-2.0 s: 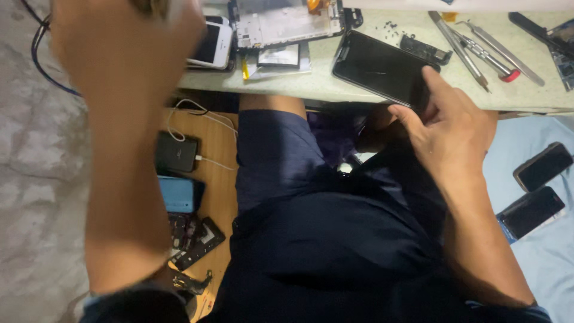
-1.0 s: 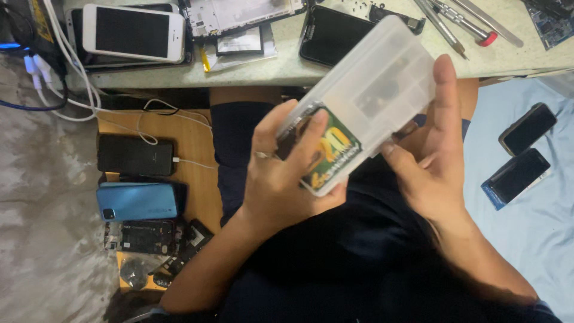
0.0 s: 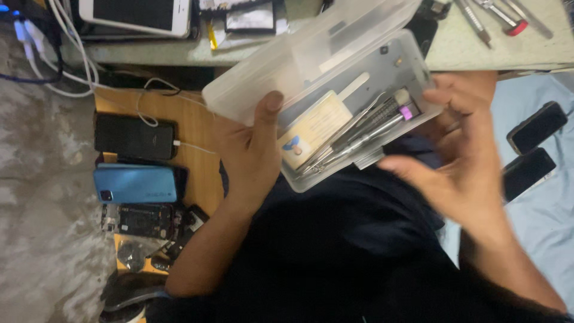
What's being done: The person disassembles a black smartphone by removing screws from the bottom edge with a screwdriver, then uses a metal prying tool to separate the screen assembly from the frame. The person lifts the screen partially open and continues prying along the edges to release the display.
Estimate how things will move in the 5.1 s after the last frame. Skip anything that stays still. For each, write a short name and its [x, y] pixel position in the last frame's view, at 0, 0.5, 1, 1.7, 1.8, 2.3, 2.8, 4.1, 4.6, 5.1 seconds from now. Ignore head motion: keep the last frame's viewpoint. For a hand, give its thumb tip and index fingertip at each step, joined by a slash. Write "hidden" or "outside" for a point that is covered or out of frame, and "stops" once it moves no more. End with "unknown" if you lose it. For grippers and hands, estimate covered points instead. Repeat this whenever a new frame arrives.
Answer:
translucent plastic tool box with sticker: [352, 112] [351, 125] [342, 129] [353, 126] [350, 126] [360, 120] [356, 146] hidden hidden hidden
flat double-ended metal spudger: [348, 128] hidden hidden [337, 136] [335, 136] [506, 80] [437, 84] [380, 122] [426, 102] [479, 118]
left hand: [274, 98]/[275, 84] [308, 101]/[301, 84] [321, 104]/[319, 78] [322, 103]/[323, 84] [320, 103]/[320, 83] [280, 118]/[290, 103] [318, 192]/[319, 138] outside unknown
right hand: [385, 161]/[427, 96] [385, 139]/[375, 124] [390, 141]/[379, 126] [376, 149]/[373, 128] [373, 153]/[359, 128] [485, 102]/[473, 80] [454, 90]/[403, 85] [379, 134]/[373, 107] [423, 115]/[422, 90] [473, 108]/[484, 82]

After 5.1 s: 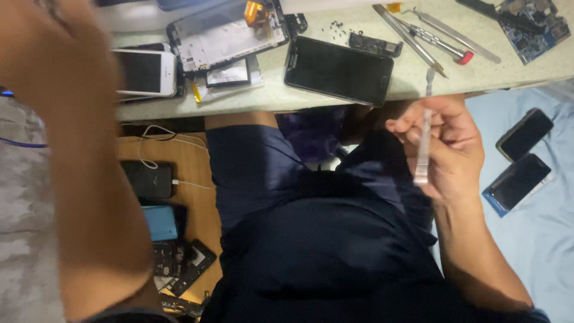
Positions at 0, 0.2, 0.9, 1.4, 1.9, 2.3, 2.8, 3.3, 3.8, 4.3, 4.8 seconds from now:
black smartphone: [338, 71] [338, 71] [363, 86] [329, 118] [333, 120] [332, 120] [336, 119] [336, 119] [338, 119] [337, 120] [333, 121]
flat double-ended metal spudger: [425, 135] [453, 127] [439, 124] [431, 127] [424, 130] [415, 133] [388, 155] [419, 128] [393, 140] [432, 40] [456, 8]
left hand: [104, 26]/outside [291, 110]/[291, 77] [357, 120]/[372, 51] [356, 134]/[317, 85] [356, 133]/[320, 93] [355, 133]/[320, 93] [353, 129]/[321, 92] [351, 130]/[323, 90] [350, 131]/[326, 92] [351, 131]/[326, 90] [353, 133]/[342, 102]
right hand: [421, 126]/[425, 104] [425, 112]/[425, 107] [397, 111]/[411, 94] [413, 112]/[394, 86] [387, 126]/[393, 121] [381, 131]/[388, 123] [368, 127]/[375, 124] [378, 125]/[382, 119] [362, 116]/[366, 110] [450, 76]/[462, 69] [502, 40]/[505, 43]

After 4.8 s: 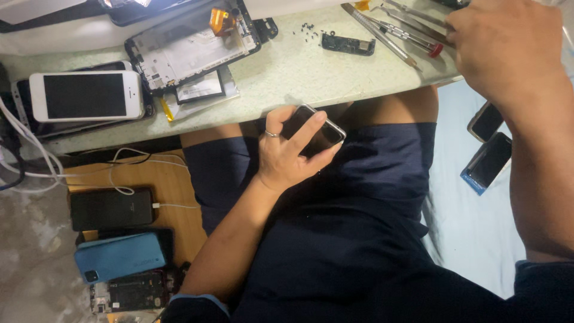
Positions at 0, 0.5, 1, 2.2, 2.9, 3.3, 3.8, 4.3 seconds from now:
flat double-ended metal spudger: [420, 15] [411, 26] stops
silver blade tool with ribbed handle: [380, 36] [379, 36] [401, 40] [388, 140] [399, 147] [400, 148] [389, 164] [391, 151]
left hand: [336, 142]/[322, 115] [337, 142]/[319, 114] [338, 143]/[295, 100] stops
right hand: [462, 39]/[465, 42] [420, 53]/[423, 45] [414, 57]/[416, 43] [360, 128]/[366, 114] [360, 127]/[369, 124] [361, 127]/[368, 123] [352, 128]/[364, 128] [355, 129]/[363, 125]

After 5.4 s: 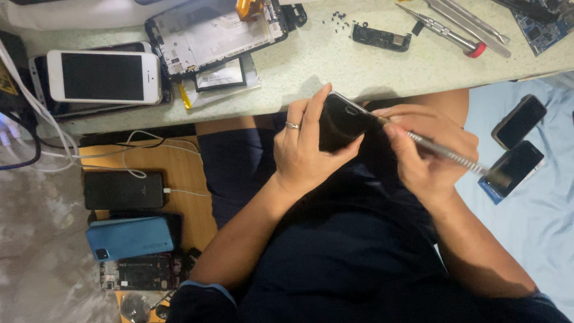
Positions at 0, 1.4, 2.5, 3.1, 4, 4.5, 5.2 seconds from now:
black smartphone: [343, 122] [345, 122] [344, 123] [343, 125] [340, 125] [341, 124] [347, 135]
silver blade tool with ribbed handle: [441, 151] [448, 124] [451, 116] [450, 116] [446, 83] [444, 87] [453, 106]
left hand: [361, 130]/[325, 85] [359, 130]/[330, 85] [357, 133]/[330, 87] [355, 130]/[333, 89] [353, 134]/[333, 90] [351, 133]/[333, 90] [366, 148]/[338, 92]
right hand: [389, 121]/[394, 119] [398, 113]/[396, 113] [394, 112]/[394, 110] [387, 112]/[388, 116] [385, 103]/[386, 105] [384, 103]/[384, 103] [395, 105]/[392, 109]

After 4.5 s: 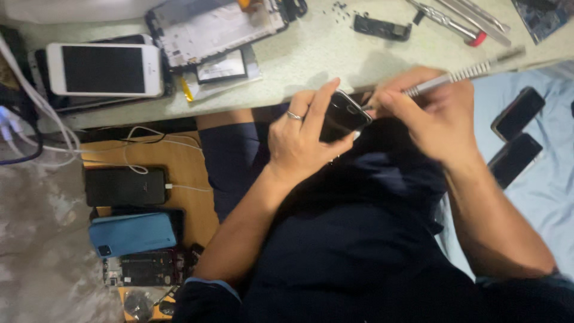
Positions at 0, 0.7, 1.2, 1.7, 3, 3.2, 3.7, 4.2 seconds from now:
black smartphone: [343, 117] [349, 127] [351, 168] [345, 170] [356, 182] [354, 180] [351, 175] [351, 175]
silver blade tool with ribbed handle: [446, 79] [454, 97] [428, 107] [424, 121] [442, 130] [448, 144] [439, 130] [431, 139]
left hand: [352, 127]/[335, 82] [368, 141]/[341, 84] [372, 183]/[345, 138] [368, 185]/[325, 126] [372, 190]/[353, 161] [372, 184]/[354, 150] [369, 181]/[354, 147] [369, 182]/[348, 141]
right hand: [385, 96]/[386, 96] [397, 98]/[394, 102] [379, 125]/[375, 128] [377, 133]/[374, 137] [383, 149]/[381, 150] [383, 153]/[385, 157] [379, 144]/[376, 145] [377, 146]/[377, 150]

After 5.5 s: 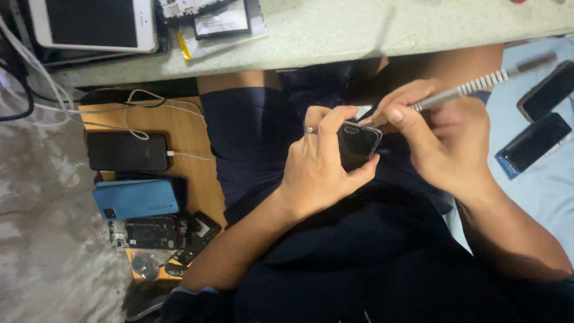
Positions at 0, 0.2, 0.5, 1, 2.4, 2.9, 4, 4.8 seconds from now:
black smartphone: [358, 145] [359, 146] [349, 144] [351, 148] [346, 145] [346, 145] [339, 144] [335, 144]
silver blade tool with ribbed handle: [459, 92] [463, 95] [519, 55] [474, 109] [459, 116] [455, 116] [428, 130] [419, 130]
left hand: [377, 158]/[349, 105] [377, 159]/[349, 106] [373, 157]/[341, 107] [372, 156]/[339, 111] [367, 154]/[334, 109] [367, 152]/[339, 109] [363, 156]/[346, 118] [357, 152]/[343, 116]
right hand: [392, 107]/[390, 111] [394, 109]/[391, 111] [490, 58]/[455, 74] [414, 120]/[408, 121] [398, 120]/[395, 123] [396, 116]/[391, 120] [388, 118]/[382, 121] [383, 119]/[377, 125]

